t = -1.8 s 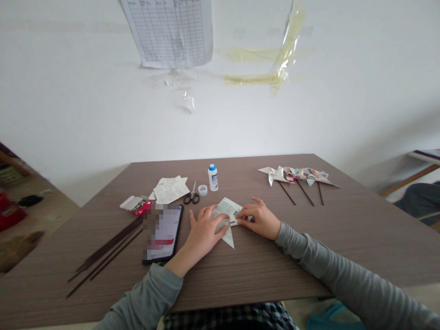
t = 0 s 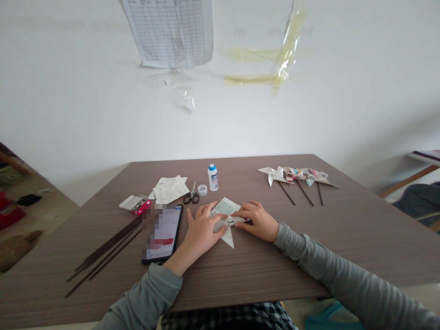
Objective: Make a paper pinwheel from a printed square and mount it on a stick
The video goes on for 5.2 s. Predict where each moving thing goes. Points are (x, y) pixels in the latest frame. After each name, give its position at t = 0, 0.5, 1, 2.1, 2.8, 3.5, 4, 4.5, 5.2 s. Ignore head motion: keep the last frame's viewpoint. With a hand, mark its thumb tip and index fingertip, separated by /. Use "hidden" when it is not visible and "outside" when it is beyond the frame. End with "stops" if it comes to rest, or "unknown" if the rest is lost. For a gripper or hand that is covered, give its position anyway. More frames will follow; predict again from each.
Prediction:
left hand: (223, 227)/(226, 219) (222, 226)/(226, 219) (221, 226)/(224, 216) (222, 226)/(224, 216) (215, 220)/(221, 210) (221, 223)/(220, 207) (219, 227)/(225, 215) (221, 228)/(226, 218) (219, 228)/(221, 214)
right hand: (233, 224)/(228, 219) (231, 225)/(228, 222) (232, 227)/(227, 220) (232, 225)/(227, 220) (241, 215)/(232, 217) (238, 221)/(228, 220) (236, 220)/(226, 216) (233, 219)/(225, 216) (236, 215)/(226, 214)

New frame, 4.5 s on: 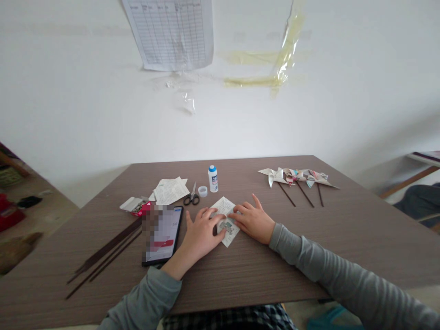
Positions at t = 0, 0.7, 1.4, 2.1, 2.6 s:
white glue bottle with blue top: (213, 179) (213, 179) (213, 179) (214, 181) (227, 184)
left hand: (222, 230)/(226, 220) (219, 230)/(221, 215) (215, 233)/(216, 218) stops
right hand: (234, 221)/(225, 218) (237, 217)/(227, 216) (219, 188)/(214, 174) (211, 186)/(213, 178) (223, 188)/(227, 180)

